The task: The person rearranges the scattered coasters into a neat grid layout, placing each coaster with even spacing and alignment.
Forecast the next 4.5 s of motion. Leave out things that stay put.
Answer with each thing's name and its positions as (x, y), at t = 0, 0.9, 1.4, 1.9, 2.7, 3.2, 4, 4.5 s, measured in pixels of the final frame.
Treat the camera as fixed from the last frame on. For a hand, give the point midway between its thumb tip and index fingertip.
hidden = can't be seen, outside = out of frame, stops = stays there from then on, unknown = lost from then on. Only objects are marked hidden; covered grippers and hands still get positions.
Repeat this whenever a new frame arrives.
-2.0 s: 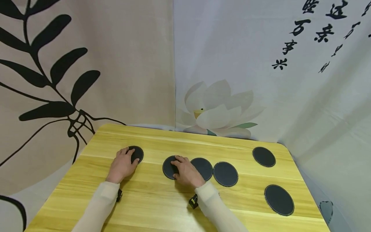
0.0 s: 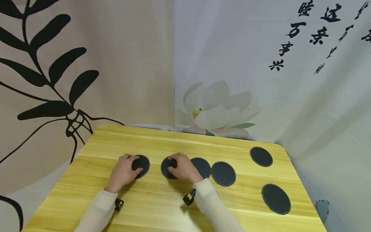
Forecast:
round black coaster: (139, 166) (136, 166) (136, 167) (136, 167) (146, 167) (154, 171) (167, 183) (170, 189)
left hand: (137, 163) (122, 161) (123, 163) (123, 163) (133, 162) (141, 166) (154, 176) (157, 182)
right hand: (165, 163) (147, 163) (146, 164) (144, 164) (156, 166) (164, 168) (176, 180) (181, 187)

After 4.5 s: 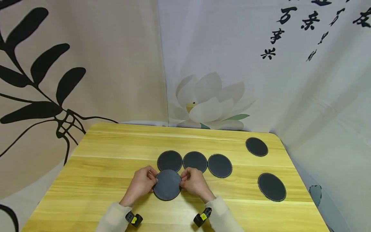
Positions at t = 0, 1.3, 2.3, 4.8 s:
left hand: (154, 178) (153, 182) (164, 173) (254, 178)
right hand: (177, 182) (177, 186) (193, 171) (281, 184)

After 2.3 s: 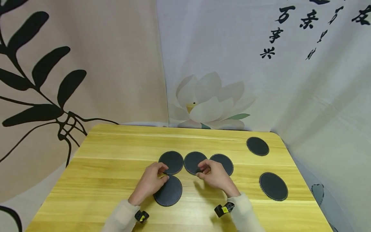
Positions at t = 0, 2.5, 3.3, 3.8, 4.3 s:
round black coaster: (274, 186) (274, 187) (269, 185) (267, 182) (264, 180)
left hand: (165, 173) (256, 178) unknown
right hand: (194, 171) (282, 183) (276, 184) (276, 182) (274, 179)

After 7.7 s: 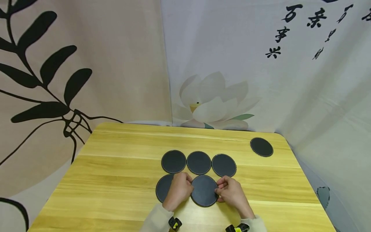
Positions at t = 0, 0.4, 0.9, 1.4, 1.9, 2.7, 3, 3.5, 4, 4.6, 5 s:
left hand: (187, 185) (184, 186) (182, 187) (182, 184) (182, 184) (199, 182) (201, 189) (201, 192) stops
right hand: (212, 188) (209, 188) (208, 187) (208, 186) (206, 186) (213, 170) (221, 161) (238, 149) (250, 146) (254, 146) (254, 147)

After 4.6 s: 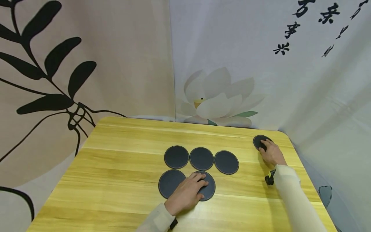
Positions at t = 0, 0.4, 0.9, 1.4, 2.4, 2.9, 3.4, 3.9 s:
round black coaster: (263, 144) (263, 145) (263, 147) (262, 151) (260, 158) (258, 163) (255, 169) (252, 176)
right hand: (257, 144) (257, 145) (257, 148) (256, 152) (254, 159) (251, 164) (248, 170) (243, 178)

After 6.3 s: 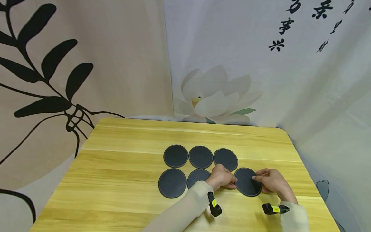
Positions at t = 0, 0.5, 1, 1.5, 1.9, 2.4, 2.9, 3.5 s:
round black coaster: (248, 182) (244, 181) (234, 184) (230, 187) stops
left hand: (233, 181) (228, 179) (217, 180) (212, 182) (212, 183) (212, 182) (212, 183) (213, 176)
right hand: (251, 174) (251, 175) (242, 180) (237, 183) (236, 184) (236, 184) (237, 184) (236, 178)

